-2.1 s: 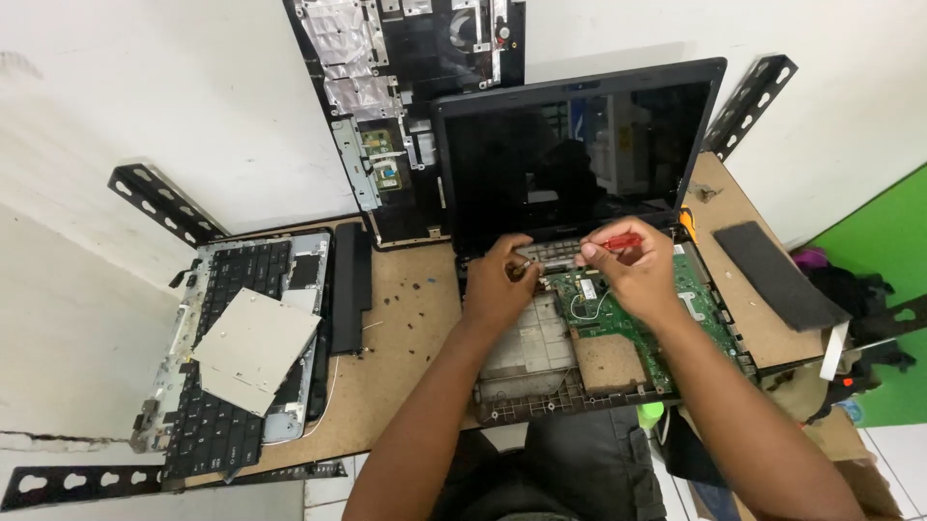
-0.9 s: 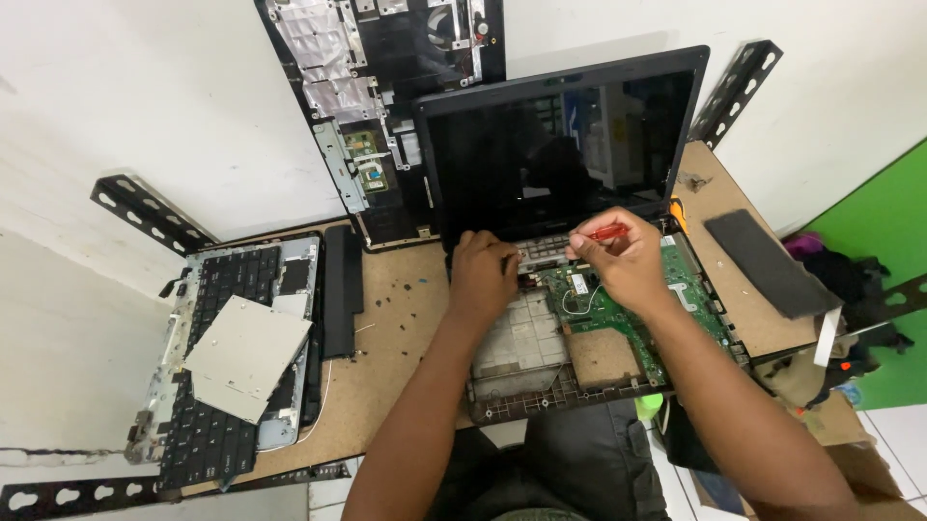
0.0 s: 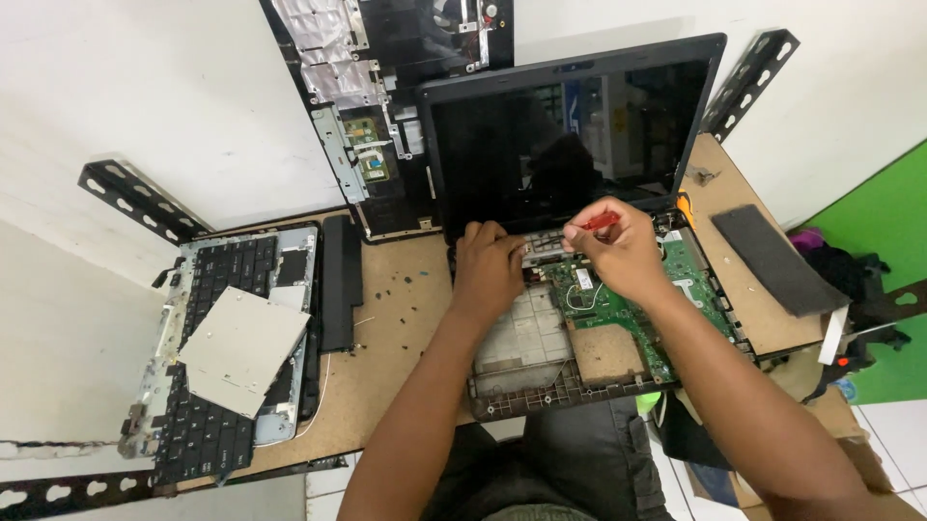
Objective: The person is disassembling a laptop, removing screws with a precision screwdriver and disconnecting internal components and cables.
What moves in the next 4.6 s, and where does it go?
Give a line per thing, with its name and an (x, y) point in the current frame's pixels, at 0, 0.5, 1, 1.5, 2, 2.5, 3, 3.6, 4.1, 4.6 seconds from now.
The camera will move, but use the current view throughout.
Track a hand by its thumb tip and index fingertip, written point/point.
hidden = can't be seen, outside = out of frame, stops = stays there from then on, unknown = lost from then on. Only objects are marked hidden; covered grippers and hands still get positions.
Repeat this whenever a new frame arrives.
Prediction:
red-handled precision screwdriver: (582, 229) (572, 223) (562, 225) (549, 225) (548, 222) (556, 216) (556, 218) (552, 222) (547, 227) (547, 230)
right hand: (565, 229)/(572, 220) (558, 227)/(562, 218) (547, 229)/(549, 218) (541, 229)/(542, 221) (537, 221)/(540, 219) (542, 209)/(550, 211) (542, 209)/(550, 211) (534, 218)/(544, 215) (536, 225)/(542, 217) (535, 232)/(538, 223)

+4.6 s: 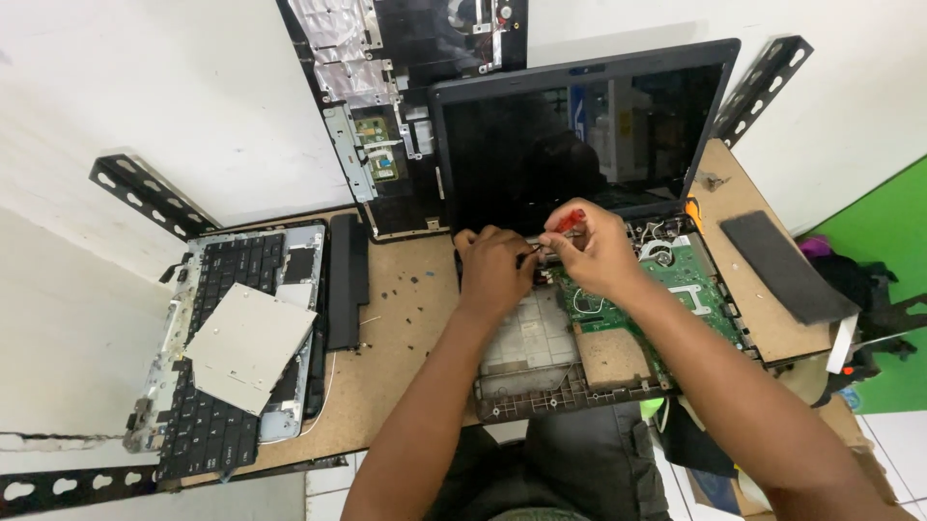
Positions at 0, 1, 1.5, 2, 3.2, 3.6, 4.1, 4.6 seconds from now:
red-handled precision screwdriver: (556, 232) (558, 224) (557, 223) (554, 224) (550, 220) (545, 229) (537, 233) (551, 223)

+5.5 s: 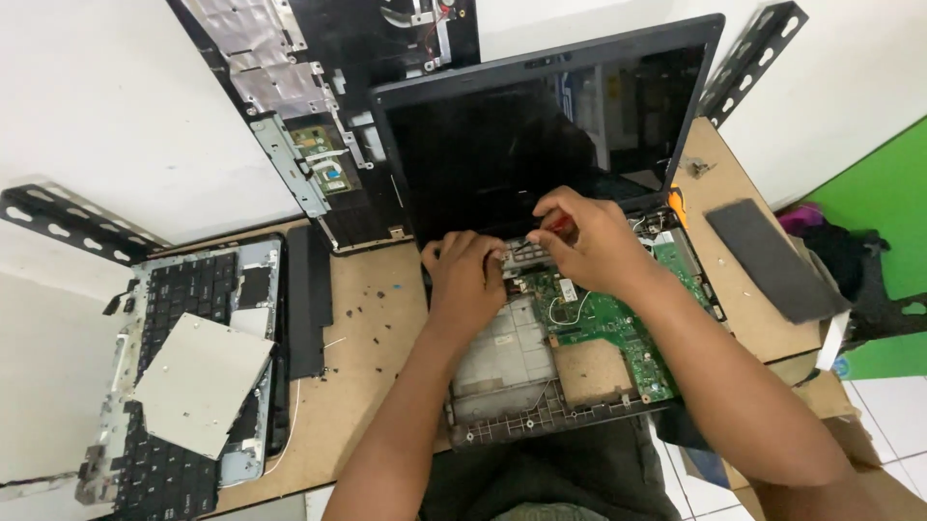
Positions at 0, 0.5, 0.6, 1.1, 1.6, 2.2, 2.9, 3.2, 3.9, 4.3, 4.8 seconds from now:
red-handled precision screwdriver: (550, 229) (538, 248) (538, 247) (546, 238) (545, 239) (539, 247) (532, 252) (534, 254) (543, 233) (540, 233) (531, 233)
left hand: (495, 252)/(503, 256) (490, 269)/(501, 263) (489, 269)/(500, 265) (504, 278)/(502, 262) (500, 269)/(504, 265) (507, 272)/(503, 272) (507, 275)/(501, 275) (506, 276)/(500, 276) (496, 269)/(504, 264) stops
right hand: (536, 232)/(537, 213) (521, 257)/(522, 243) (521, 257)/(523, 241) (527, 240)/(533, 226) (526, 242)/(531, 225) (520, 245)/(522, 244) (510, 255)/(516, 255) (511, 256)/(516, 257) (521, 237)/(526, 233) (518, 234)/(524, 235) (513, 234)/(519, 237)

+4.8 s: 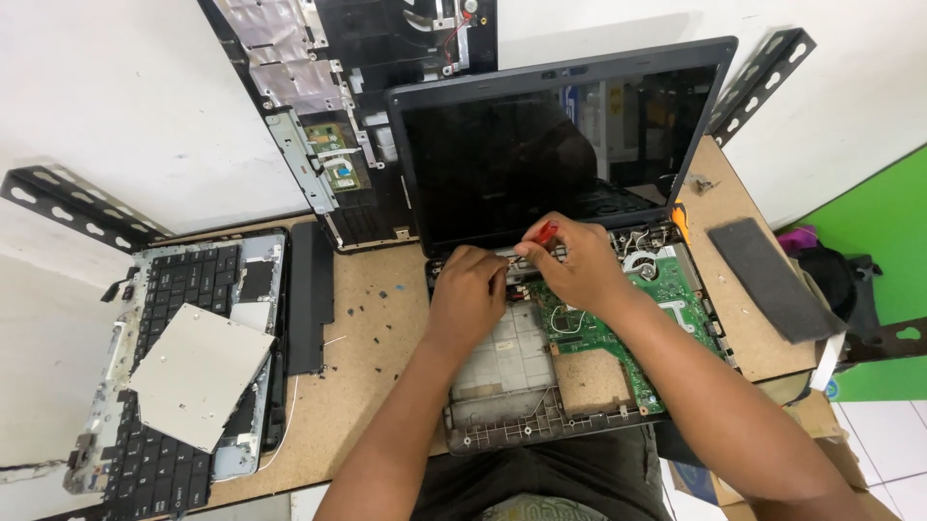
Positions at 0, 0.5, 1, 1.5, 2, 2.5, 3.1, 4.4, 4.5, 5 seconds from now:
red-handled precision screwdriver: (537, 240) (532, 241) (528, 237) (528, 237) (525, 239) (524, 241) (520, 243) (517, 244) (516, 246) (518, 232)
right hand: (520, 240)/(525, 243) (510, 238)/(516, 245) (508, 239)/(516, 245) (506, 238)/(515, 246) (506, 238)/(515, 249) (503, 242)/(515, 238) (506, 251)/(510, 247) (522, 232)/(501, 222) (522, 235)/(497, 226) (499, 236)/(504, 224)

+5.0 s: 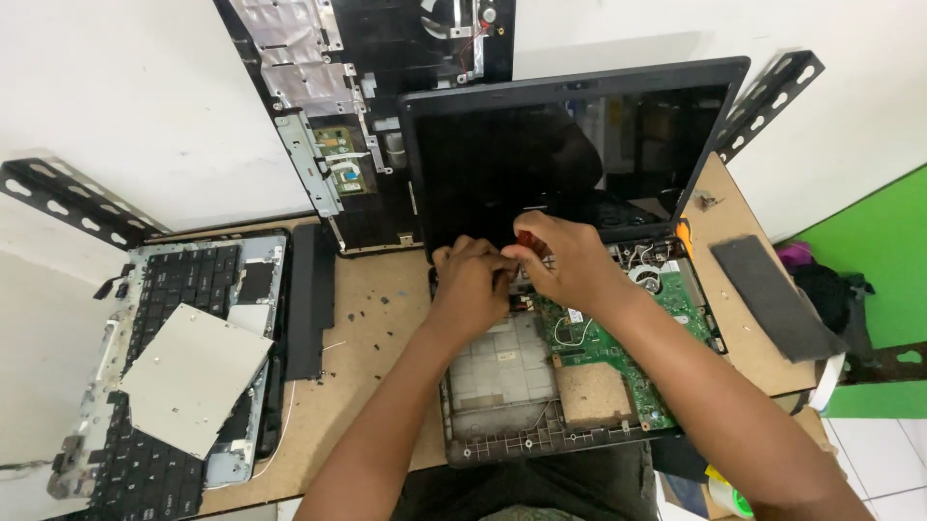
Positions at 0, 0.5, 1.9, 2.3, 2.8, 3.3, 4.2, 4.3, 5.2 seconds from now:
red-handled precision screwdriver: (524, 243) (529, 243) hidden hidden hidden hidden hidden hidden (527, 265)
left hand: (508, 273)/(515, 274) (511, 275)/(515, 269) (506, 275)/(508, 276) (507, 276)/(511, 278) (503, 275)/(501, 282) (505, 279)/(509, 282) (503, 279)/(505, 283) (502, 278)/(497, 284) (510, 277)/(511, 270)
right hand: (506, 246)/(511, 235) (505, 240)/(524, 239) (537, 263)/(553, 269) (529, 254)/(548, 263) (527, 256)/(539, 266) (537, 271)/(546, 267) (519, 271)/(532, 268) (517, 266)/(525, 261) (537, 275)/(539, 266)

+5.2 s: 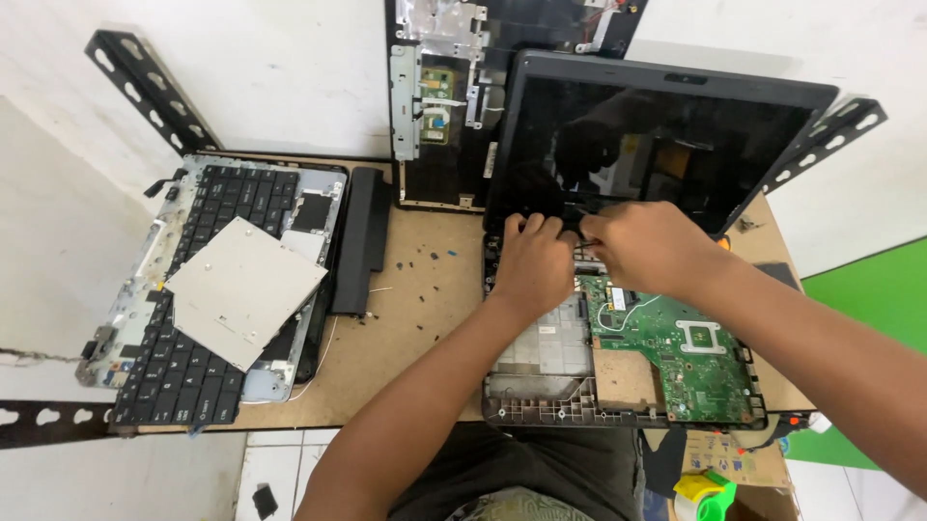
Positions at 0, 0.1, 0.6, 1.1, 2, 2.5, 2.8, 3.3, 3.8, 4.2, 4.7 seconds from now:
red-handled precision screwdriver: (591, 243) (596, 243) (614, 253) (610, 242) (617, 252) (622, 268) (621, 273) (619, 272) stops
left hand: (567, 253)/(568, 247) (565, 251)/(567, 245) (555, 259)/(567, 253) (566, 256)/(575, 251) (594, 271)/(596, 254) (570, 250)/(571, 248) stops
right hand: (599, 254)/(602, 245) (606, 254)/(604, 247) (617, 261)/(613, 257) (596, 247)/(607, 234) (604, 257)/(598, 278) (618, 279)/(605, 262) (613, 282)/(600, 271) stops

